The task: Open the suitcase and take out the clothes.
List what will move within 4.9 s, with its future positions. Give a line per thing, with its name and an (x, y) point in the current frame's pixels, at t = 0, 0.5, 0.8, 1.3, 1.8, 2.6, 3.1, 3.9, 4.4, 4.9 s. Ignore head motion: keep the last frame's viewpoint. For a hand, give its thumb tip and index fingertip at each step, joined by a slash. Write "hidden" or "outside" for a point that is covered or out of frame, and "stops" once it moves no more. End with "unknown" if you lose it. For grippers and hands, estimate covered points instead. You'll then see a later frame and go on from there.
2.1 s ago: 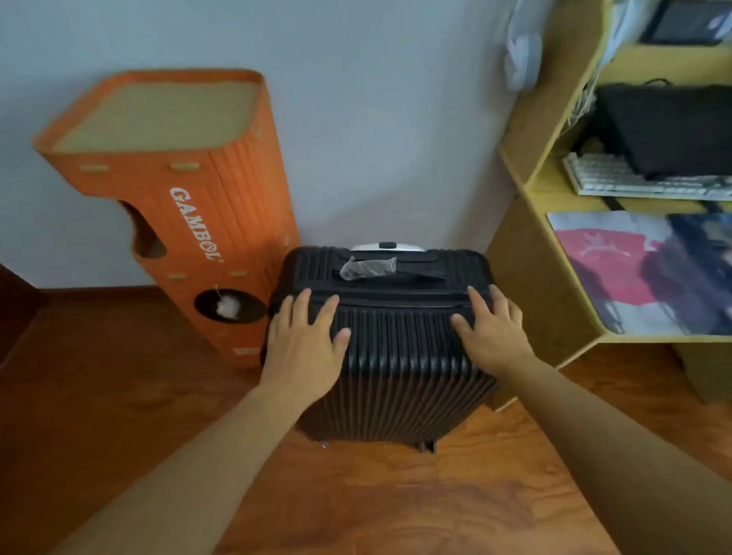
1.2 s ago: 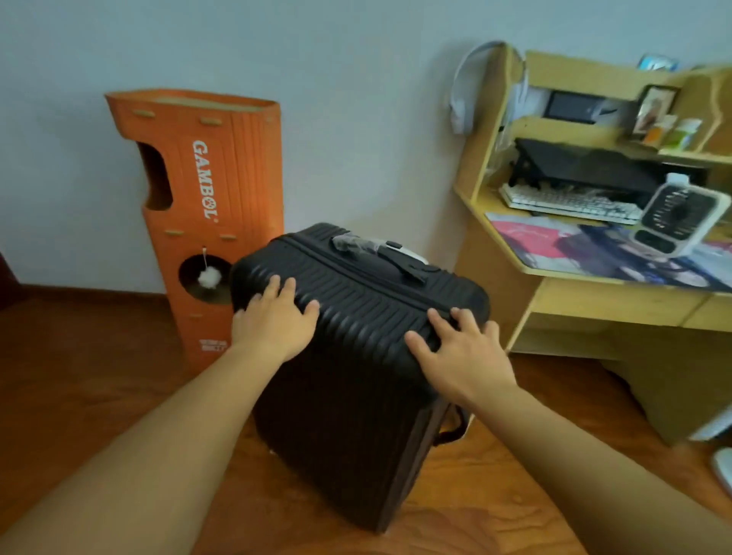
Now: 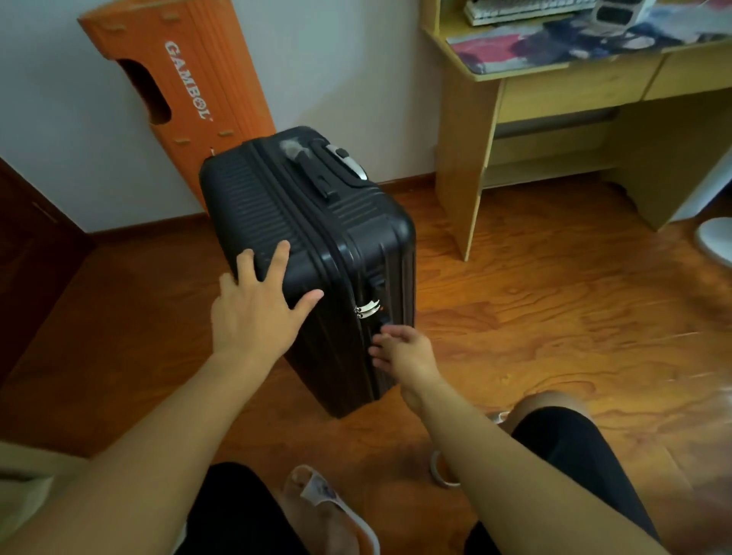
black hard-shell suitcase: (320, 269) (326, 263) (328, 255) (326, 265) (315, 269) (310, 267) (295, 265) (262, 173) (233, 165) (266, 171)
left hand: (320, 288)/(281, 241) (401, 284)/(384, 204) (392, 281)/(390, 205) (352, 248)/(339, 204) (305, 320)/(277, 253) (298, 322)/(278, 251) (295, 302)/(285, 253) (208, 161)/(207, 169) (208, 167)/(197, 172) (222, 156)/(211, 159)
right hand: (384, 340)/(382, 331) (374, 342)/(380, 320) (374, 339)/(379, 317) (396, 348)/(389, 331) (372, 332)/(378, 324) (386, 321)/(370, 316) (319, 217)/(321, 211) (235, 134)/(237, 132) (244, 178)/(246, 174) (256, 126)/(259, 130)

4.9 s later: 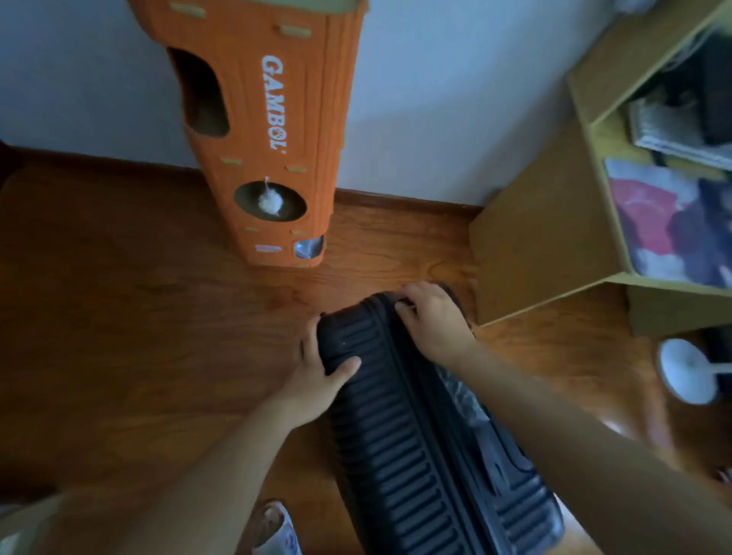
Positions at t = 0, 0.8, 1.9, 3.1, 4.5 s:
black hard-shell suitcase: (429, 429) (485, 379) (508, 435) (479, 423) (395, 378)
left hand: (359, 356)/(323, 313) (476, 413)/(474, 371) (486, 512)/(515, 437) (483, 517)/(524, 461) (356, 347)/(379, 327)
right hand: (401, 304)/(397, 297) (577, 431)/(568, 414) (424, 471)/(421, 480) (420, 479)/(423, 475) (431, 368)/(434, 377)

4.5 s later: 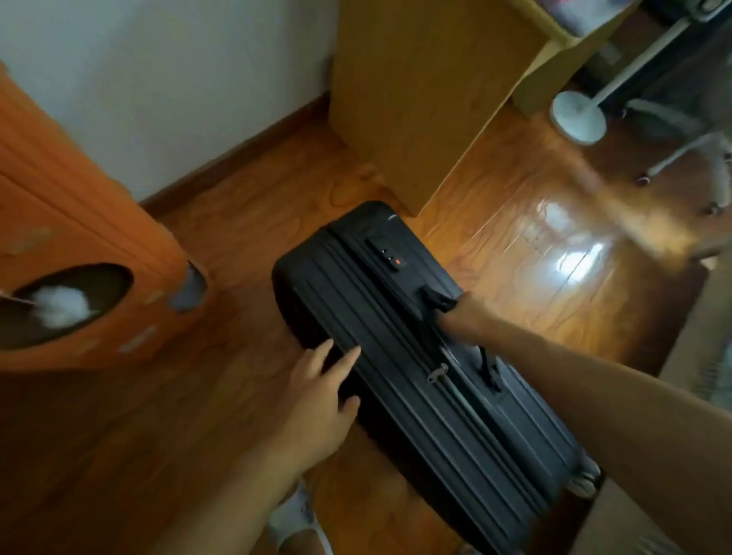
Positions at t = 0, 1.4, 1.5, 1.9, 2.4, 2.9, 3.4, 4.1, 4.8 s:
black hard-shell suitcase: (423, 372) (437, 367) (437, 363) (438, 363) (449, 360) (458, 363) (431, 325) (448, 376) (424, 350)
left hand: (360, 390)/(361, 341) (392, 416)/(390, 339) (395, 412)/(396, 336) (395, 407)/(397, 335) (396, 403)/(398, 334) (529, 437)/(540, 390) (476, 370)/(467, 331) (501, 395)/(513, 368) (501, 403)/(515, 378)
right hand: (440, 319)/(450, 324) (420, 365)/(438, 380) (420, 362)/(430, 376) (438, 354)/(441, 363) (575, 467)/(566, 476) (559, 448)/(545, 444) (499, 394)/(493, 408) (465, 405)/(467, 411) (429, 405)/(429, 410)

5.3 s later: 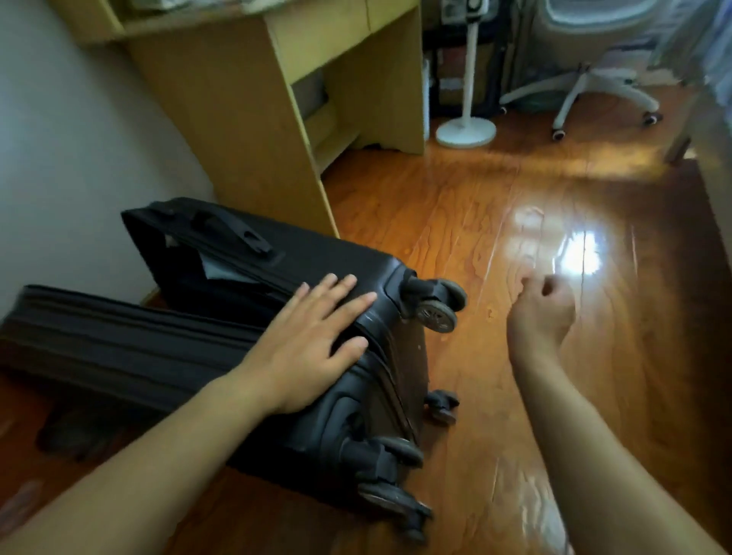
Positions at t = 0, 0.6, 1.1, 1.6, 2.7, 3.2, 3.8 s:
black hard-shell suitcase: (234, 338) (235, 379) (221, 431) (239, 504) (275, 483) (277, 476) (260, 499)
left hand: (362, 338)/(370, 289) (252, 365)/(265, 365) (194, 465)/(193, 468) outside outside outside outside
right hand: (536, 277)/(521, 280) (369, 271)/(334, 244) (381, 271)/(344, 245) (418, 243)/(404, 246) (420, 440)/(424, 444) (380, 490)/(362, 460) outside/(347, 534)

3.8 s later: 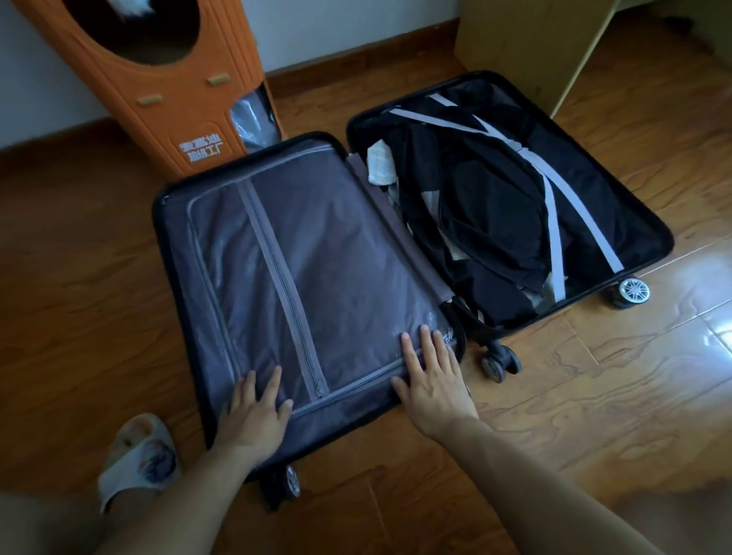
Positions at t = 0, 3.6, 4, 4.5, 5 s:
black hard-shell suitcase: (395, 246) (402, 227) stops
light grey buckled luggage straps: (524, 152) (524, 152) (524, 152) (524, 152) (519, 131)
left hand: (290, 398)/(276, 366) (265, 272)/(271, 286) (447, 157)/(447, 170) (508, 158)/(493, 144) (533, 143)/(534, 144)
right hand: (396, 371)/(407, 331) (546, 282)/(539, 286) (651, 172)/(634, 187) (566, 140)/(548, 135) (555, 126)/(540, 128)

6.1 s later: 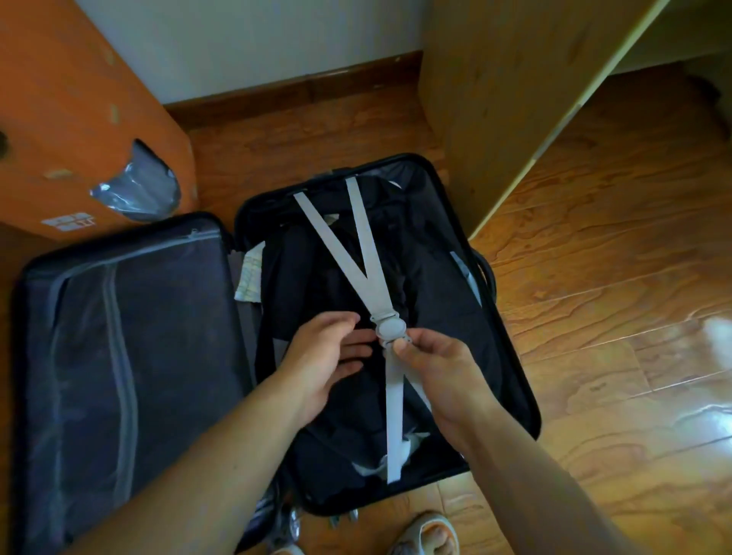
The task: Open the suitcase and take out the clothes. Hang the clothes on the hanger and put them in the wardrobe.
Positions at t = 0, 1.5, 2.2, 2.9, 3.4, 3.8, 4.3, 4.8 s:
light grey buckled luggage straps: (391, 328) (446, 483) hidden hidden hidden hidden hidden hidden
left hand: (352, 320)/(366, 321) outside unknown
right hand: (396, 343)/(385, 342) outside/(447, 527) unknown

